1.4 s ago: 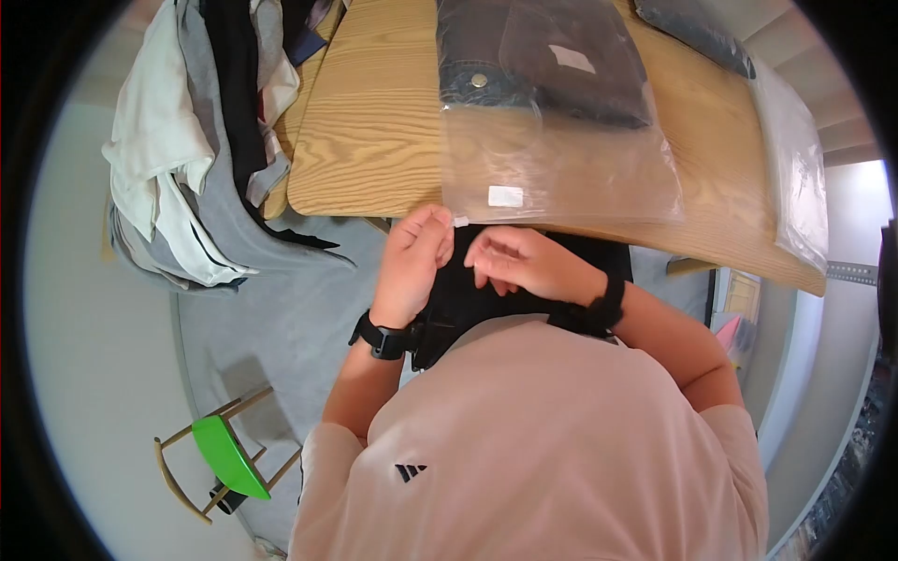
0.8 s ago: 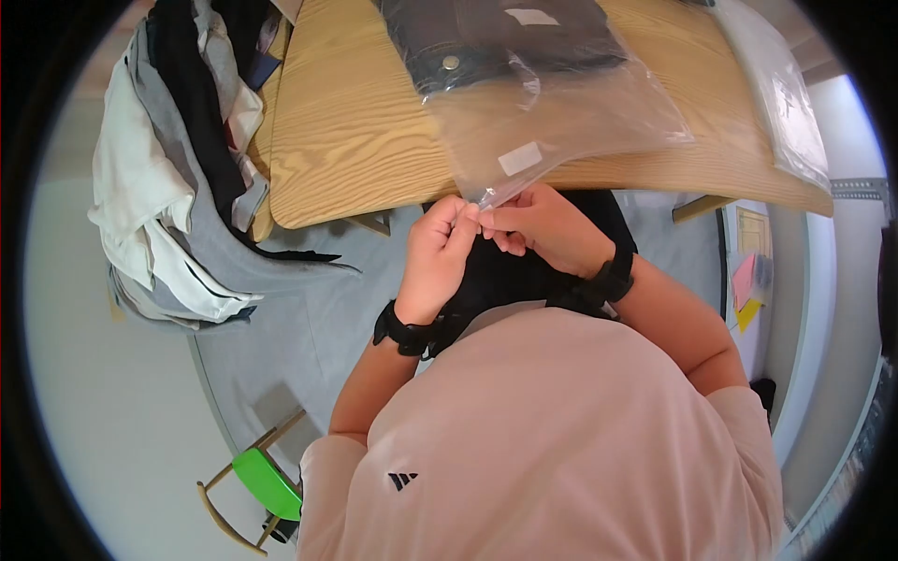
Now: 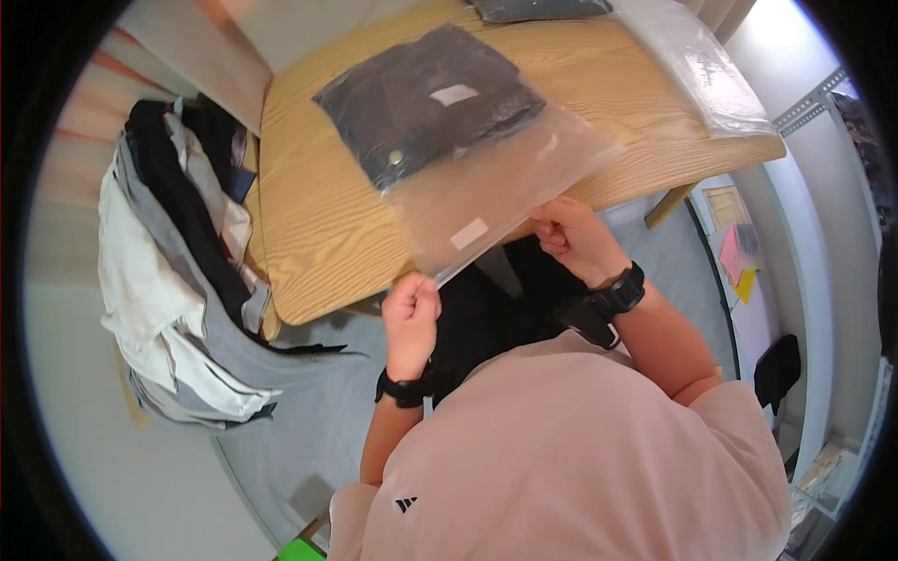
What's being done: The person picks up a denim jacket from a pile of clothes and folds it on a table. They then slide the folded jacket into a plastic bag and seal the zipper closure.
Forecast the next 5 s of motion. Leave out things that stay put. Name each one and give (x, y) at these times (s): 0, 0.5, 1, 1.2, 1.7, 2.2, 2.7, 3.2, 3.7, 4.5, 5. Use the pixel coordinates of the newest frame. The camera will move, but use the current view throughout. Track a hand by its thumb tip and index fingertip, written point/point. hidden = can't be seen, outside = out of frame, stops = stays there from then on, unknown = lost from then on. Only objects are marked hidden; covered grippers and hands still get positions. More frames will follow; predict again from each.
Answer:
clear zip bag with folded denim jacket: (452, 129) (459, 130) (456, 125) (455, 124) (465, 146) (457, 139) (455, 141) (449, 143) (441, 139) stops
left hand: (433, 281)/(434, 303) (414, 308)/(413, 332) (411, 276)/(405, 223) (413, 265)/(426, 227) (407, 278)/(422, 234) (387, 234)/(410, 253) (373, 224)/(400, 247) (359, 232)/(390, 249) (332, 246)/(355, 255) (470, 203)/(450, 160) (467, 201)/(450, 158)
right hand: (534, 213)/(547, 221) (619, 186)/(635, 196) (609, 167)/(593, 133) (603, 173)/(581, 153) (591, 200)/(565, 174) (597, 166)/(584, 172) (598, 133)/(583, 146) (561, 112)/(556, 135) (494, 187)/(474, 169) (488, 173)/(473, 144) (490, 169)/(474, 145)

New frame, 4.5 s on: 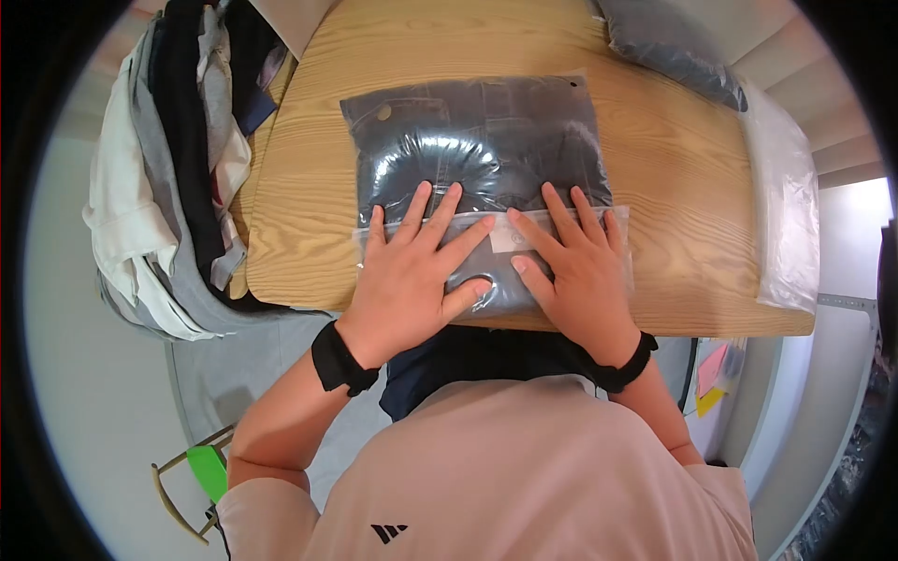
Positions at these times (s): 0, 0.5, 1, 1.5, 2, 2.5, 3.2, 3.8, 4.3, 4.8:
clear zip bag with folded denim jacket: (481, 189) (485, 188) (479, 189) (484, 188) (493, 196) (511, 251) (424, 99) (521, 198) (512, 217) (570, 233)
left hand: (480, 286)/(484, 222) (479, 284)/(485, 221) (441, 269)/(452, 202) (433, 267)/(446, 202) (419, 328)/(421, 266) (353, 315)/(368, 290) (228, 186)/(243, 125) (287, 184)/(301, 133) (408, 183)/(420, 188) (440, 206)/(468, 204)
right hand: (518, 261)/(519, 215) (522, 258)/(520, 217) (542, 259)/(536, 221) (557, 263)/(552, 228) (597, 326)/(600, 285) (644, 331)/(678, 268) (623, 110)/(619, 85) (723, 204)/(713, 153) (603, 378)/(583, 353) (643, 304)/(594, 256)

